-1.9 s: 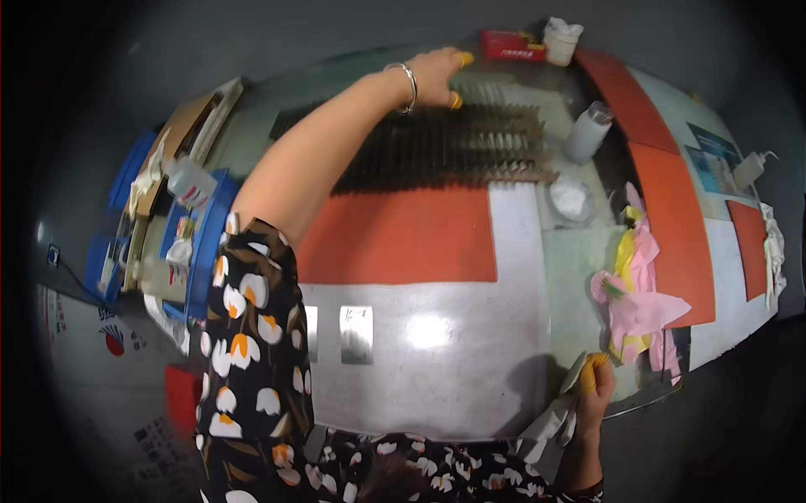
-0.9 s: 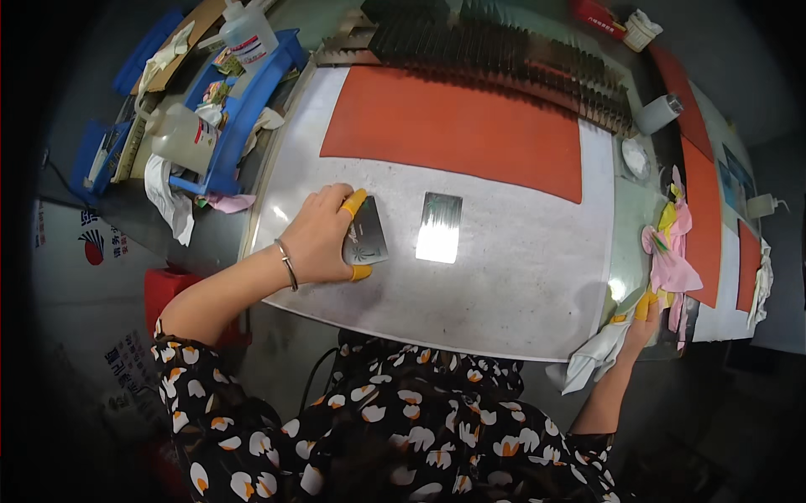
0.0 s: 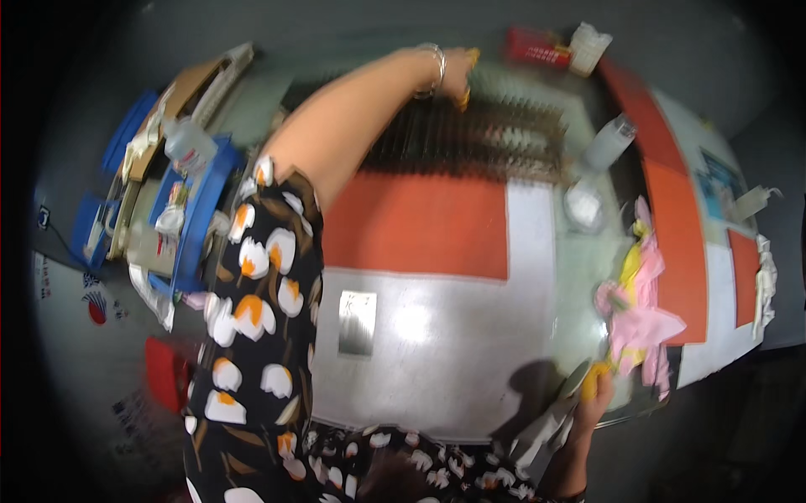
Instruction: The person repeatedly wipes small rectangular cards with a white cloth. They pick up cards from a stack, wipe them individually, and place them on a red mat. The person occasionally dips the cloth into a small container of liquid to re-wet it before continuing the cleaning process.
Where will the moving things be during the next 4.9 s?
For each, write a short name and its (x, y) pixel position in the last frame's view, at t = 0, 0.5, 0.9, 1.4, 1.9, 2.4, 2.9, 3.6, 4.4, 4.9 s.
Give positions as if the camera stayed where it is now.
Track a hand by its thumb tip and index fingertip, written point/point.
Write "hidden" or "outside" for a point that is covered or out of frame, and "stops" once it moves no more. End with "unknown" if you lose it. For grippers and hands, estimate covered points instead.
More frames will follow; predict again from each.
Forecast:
metal card with palm print: (356, 323) (358, 325) (368, 329) (413, 104) hidden hidden hidden hidden hidden hidden
small stack of metal cards: hidden hidden hidden hidden hidden hidden hidden hidden (277, 231) (283, 285)
white cloth: (549, 425) (551, 422) (552, 423) (543, 430) (548, 427) (547, 424) (547, 423) (548, 425) (485, 353) (514, 405)
left hand: (458, 97)/(465, 63) (350, 351)/(359, 278) (357, 357)/(362, 293) (406, 140)/(407, 68) (450, 109)/(455, 77) (420, 114)/(426, 85) (406, 111)/(412, 85) (396, 105)/(407, 78) (283, 252)/(274, 206) (299, 322)/(277, 246)
right hand: (586, 373)/(584, 370) (602, 362)/(597, 357) (605, 358)/(601, 355) (585, 367)/(585, 367) (579, 374)/(579, 370) (577, 374)/(578, 370) (578, 375)/(579, 369) (583, 374)/(582, 371) (529, 244)/(519, 248) (541, 316)/(534, 314)

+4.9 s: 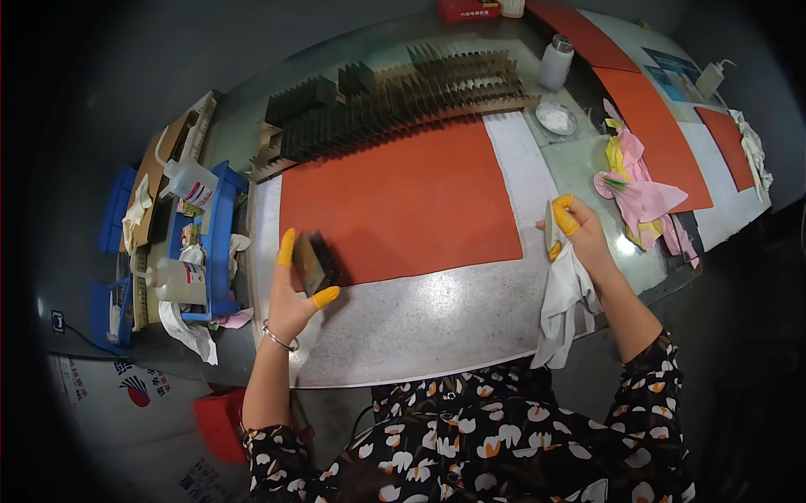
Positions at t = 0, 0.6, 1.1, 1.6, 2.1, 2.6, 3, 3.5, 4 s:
small stack of metal cards: (316, 263) (434, 217) (360, 242) hidden hidden hidden hidden hidden hidden
metal card with palm print: hidden hidden hidden hidden (351, 248) (329, 251) (311, 254) stops
white cloth: (563, 292) (575, 279) (572, 274) (572, 274) (705, 239) (707, 203) stops
pink cloth: (642, 197) (642, 197) (642, 197) (642, 197) (642, 197) (623, 196) (610, 224) (456, 353) (451, 363)
left hand: (341, 293)/(301, 230) (440, 257)/(436, 176) (375, 288)/(355, 205) (352, 281)/(324, 210) (357, 275)/(352, 211) (344, 265)/(343, 215) (403, 326)/(394, 281) (443, 322)/(448, 284) (464, 342)/(473, 336)
right hand: (553, 210)/(547, 213) (552, 201)/(548, 203) (557, 197)/(552, 201) (564, 194)/(556, 197) (694, 177)/(697, 174) (620, 176)/(621, 163) (589, 236)/(589, 228) (444, 316)/(440, 303) (451, 341)/(436, 289)

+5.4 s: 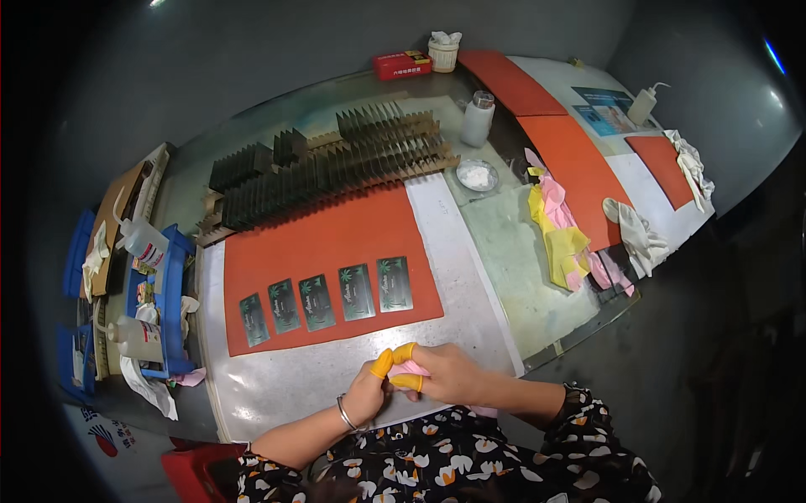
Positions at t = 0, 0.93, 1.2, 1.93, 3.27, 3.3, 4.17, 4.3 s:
pink cloth: (409, 372) (531, 129) (547, 89) hidden (558, 183) (557, 183) (492, 257) (480, 263)
left hand: (383, 349)/(417, 372) (363, 407)/(344, 371) (364, 408)/(344, 371) (359, 399)/(343, 362) (361, 403)/(343, 366) (361, 404)/(344, 366) (207, 330)/(200, 313) (206, 321)/(204, 307)
right hand: (401, 383)/(398, 363) (489, 92)/(485, 90) (489, 95)/(485, 91) (514, 221)/(513, 213) (495, 167)/(494, 162) (495, 167)/(494, 163) (415, 269)/(422, 262) (420, 282)/(421, 277)

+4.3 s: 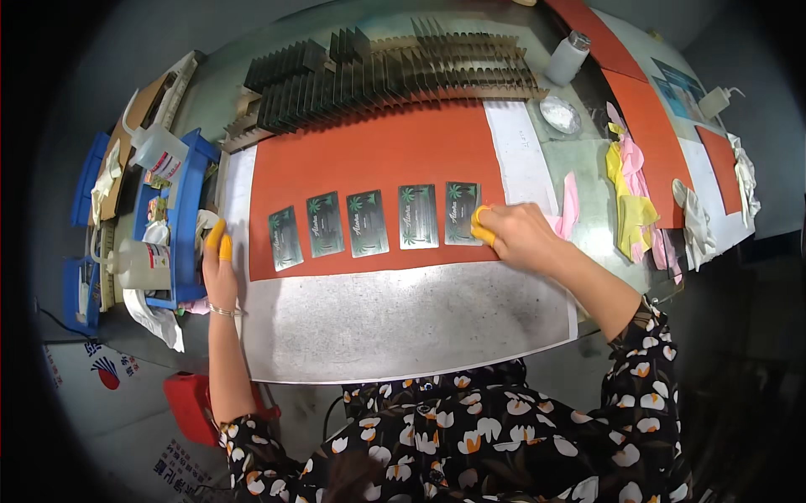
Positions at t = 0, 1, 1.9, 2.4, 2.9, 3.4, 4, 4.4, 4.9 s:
metal card with palm print: (418, 216) (418, 216) (418, 216) (418, 216) (430, 188) stops
pink cloth: (564, 211) (555, 234) (519, 198) (519, 167) (518, 210) (473, 199) (478, 172) (424, 194) (423, 181)
left hand: (225, 237)/(224, 220) (261, 212)/(255, 193) (260, 212)/(255, 194) (265, 210)/(258, 193) (269, 209)/(259, 192) (273, 213)/(261, 194) (271, 209)/(262, 191) (273, 210)/(264, 193) (274, 203)/(268, 188)
right hand: (488, 216)/(489, 210) (475, 220)/(479, 215) (429, 219)/(431, 215) (410, 184)/(411, 179) (437, 227)/(438, 223) (386, 226)/(384, 224) (363, 203)/(366, 198) (346, 230)/(342, 228) (325, 208)/(328, 202)

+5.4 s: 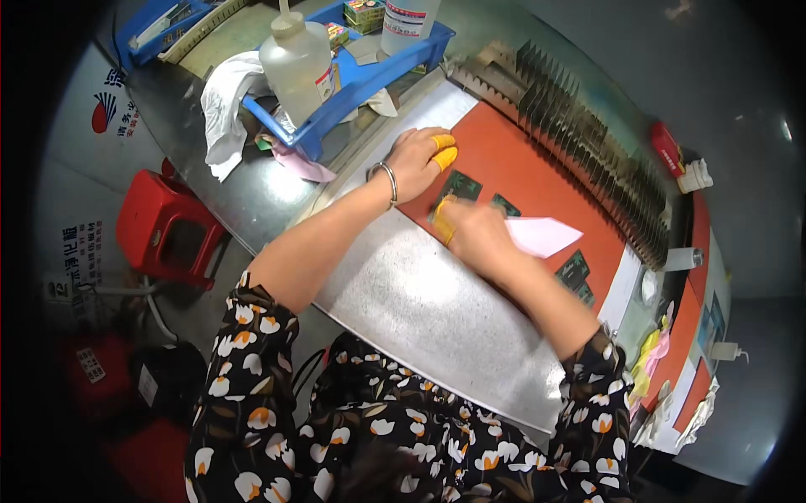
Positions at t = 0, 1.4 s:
pink cloth: (539, 235) (715, 301)
left hand: (447, 156)/(453, 143) (418, 152)/(430, 130)
right hand: (456, 216)/(453, 211) (706, 258)/(707, 257)

